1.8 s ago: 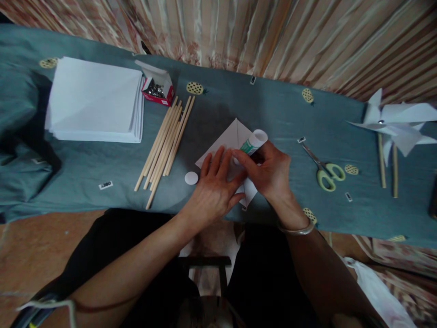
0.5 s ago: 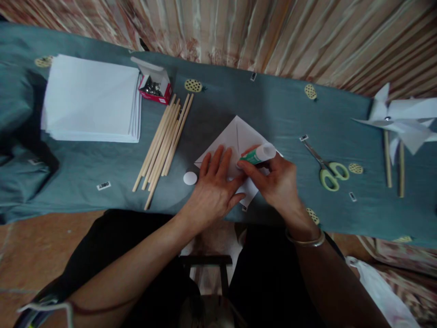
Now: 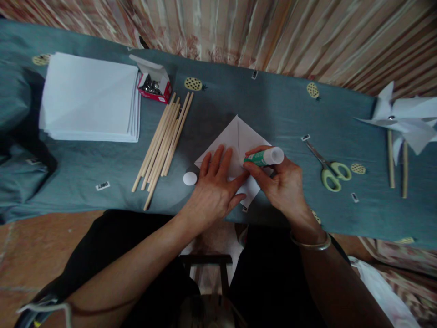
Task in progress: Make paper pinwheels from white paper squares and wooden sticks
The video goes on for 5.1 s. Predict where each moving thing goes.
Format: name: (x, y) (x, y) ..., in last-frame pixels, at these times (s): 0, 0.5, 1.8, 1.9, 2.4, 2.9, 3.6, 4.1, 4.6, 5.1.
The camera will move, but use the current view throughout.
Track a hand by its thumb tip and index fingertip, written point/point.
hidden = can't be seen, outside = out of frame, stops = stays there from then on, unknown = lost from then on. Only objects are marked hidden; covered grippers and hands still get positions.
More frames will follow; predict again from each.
green and white glue stick: (264, 158) (262, 152) (284, 145) (287, 147) (250, 169) (233, 184) (217, 188) (125, 154) (129, 147) (129, 147)
white glue stick cap: (190, 178) (190, 178) (190, 178) (190, 178) (191, 179) (190, 193) (187, 200) (95, 169) (103, 166) (109, 163)
left hand: (243, 198)/(248, 172) (242, 197)/(248, 171) (248, 201)/(252, 174) (238, 199)/(241, 170) (200, 185)/(199, 169) (204, 209)/(198, 181) (200, 210)/(198, 182) (122, 169)/(111, 157) (157, 182)/(146, 154) (235, 201)/(239, 190)
right hand: (246, 165)/(248, 158) (244, 159)/(247, 155) (290, 134)/(272, 145) (294, 138)/(274, 147) (262, 167)/(249, 167) (239, 197)/(234, 181) (213, 200)/(211, 189) (257, 189)/(256, 178) (259, 211)/(253, 187) (257, 207)/(247, 184)

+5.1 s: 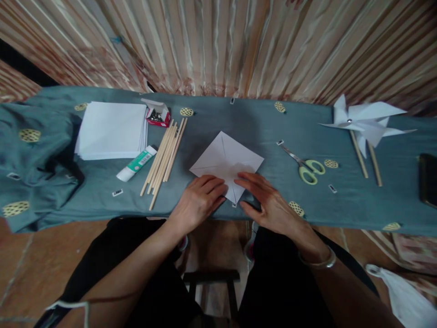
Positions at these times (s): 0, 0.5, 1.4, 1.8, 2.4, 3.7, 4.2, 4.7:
left hand: (225, 198)/(228, 189) (225, 196)/(227, 188) (219, 180)/(220, 183) (219, 174)/(220, 180) (219, 174)/(219, 178) (219, 174)/(219, 178) (218, 175)/(219, 177) (217, 178)/(219, 166)
right hand: (244, 202)/(232, 183) (243, 197)/(232, 179) (235, 184)/(230, 175) (232, 184)/(228, 175) (230, 181)/(226, 173) (227, 178)/(220, 168) (250, 156)/(252, 140) (254, 165)/(250, 155)

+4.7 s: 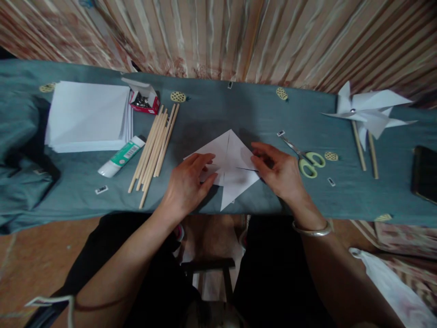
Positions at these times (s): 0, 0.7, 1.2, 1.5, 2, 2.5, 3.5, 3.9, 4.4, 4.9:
white paper square with diagonal cuts: (226, 167) (224, 177) (220, 174) (220, 172) stops
left hand: (214, 173)/(216, 159) (227, 208)/(230, 201) (217, 205)/(220, 203) (220, 208)/(234, 192) (222, 207)/(231, 199) (223, 204)/(232, 198) (221, 202)/(230, 198) (220, 202)/(230, 197) (221, 202)/(230, 195) (220, 203)/(229, 193)
right hand: (253, 158)/(249, 147) (265, 181)/(260, 166) (240, 195)/(233, 187) (232, 187)/(229, 175) (237, 189)/(225, 184) (235, 190)/(217, 183) (231, 188)/(216, 183) (230, 188)/(213, 182) (229, 187)/(210, 177) (229, 185)/(212, 172)

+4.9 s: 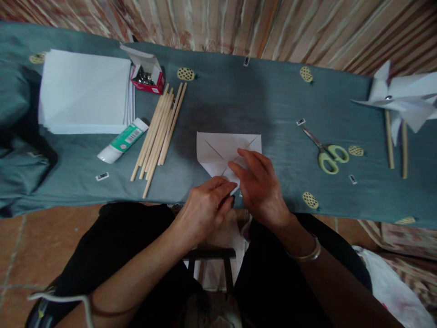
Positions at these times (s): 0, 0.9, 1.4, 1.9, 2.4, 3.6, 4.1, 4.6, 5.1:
white paper square with diagonal cuts: (227, 161) (229, 163) (231, 164) (228, 173) (227, 174) (227, 168) stops
left hand: (229, 196)/(240, 186) (231, 196)/(238, 185) (217, 193)/(227, 179) (237, 210)/(235, 195) (184, 187)/(199, 177) (211, 173)/(211, 165) (210, 173)/(210, 165) (210, 173)/(210, 164) (215, 178)/(222, 172)
right hand: (240, 177)/(223, 162) (259, 141)/(260, 116) (260, 144)/(253, 141) (268, 175)/(261, 178) (262, 181)/(250, 175) (247, 183)/(234, 179) (240, 184)/(229, 174) (236, 184)/(217, 170) (237, 178)/(218, 172)

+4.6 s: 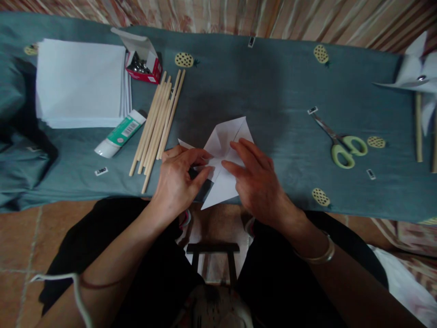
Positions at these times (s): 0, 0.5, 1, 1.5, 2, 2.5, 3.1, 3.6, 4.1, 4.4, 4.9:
left hand: (211, 168)/(210, 158) (215, 172)/(223, 167) stops
right hand: (239, 179)/(218, 165) (240, 173)/(219, 166) (281, 164)/(268, 150) (275, 188)/(269, 185) (273, 185)/(271, 186) (271, 185)/(273, 187) (259, 182)/(249, 166) (256, 179)/(247, 173) (235, 171)/(234, 170) stops

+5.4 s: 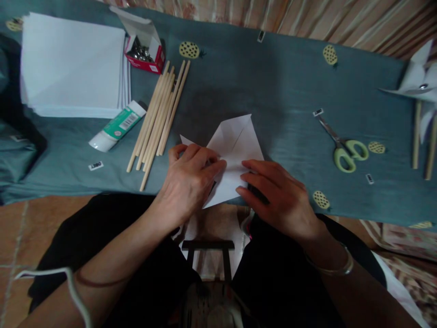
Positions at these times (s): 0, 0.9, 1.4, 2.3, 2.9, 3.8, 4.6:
right hand: (242, 191)/(237, 184) (244, 188)/(230, 168) (244, 178)/(237, 162) (251, 178)/(246, 176) (240, 166)/(235, 160) (238, 166)/(235, 161) (270, 140)/(264, 133)

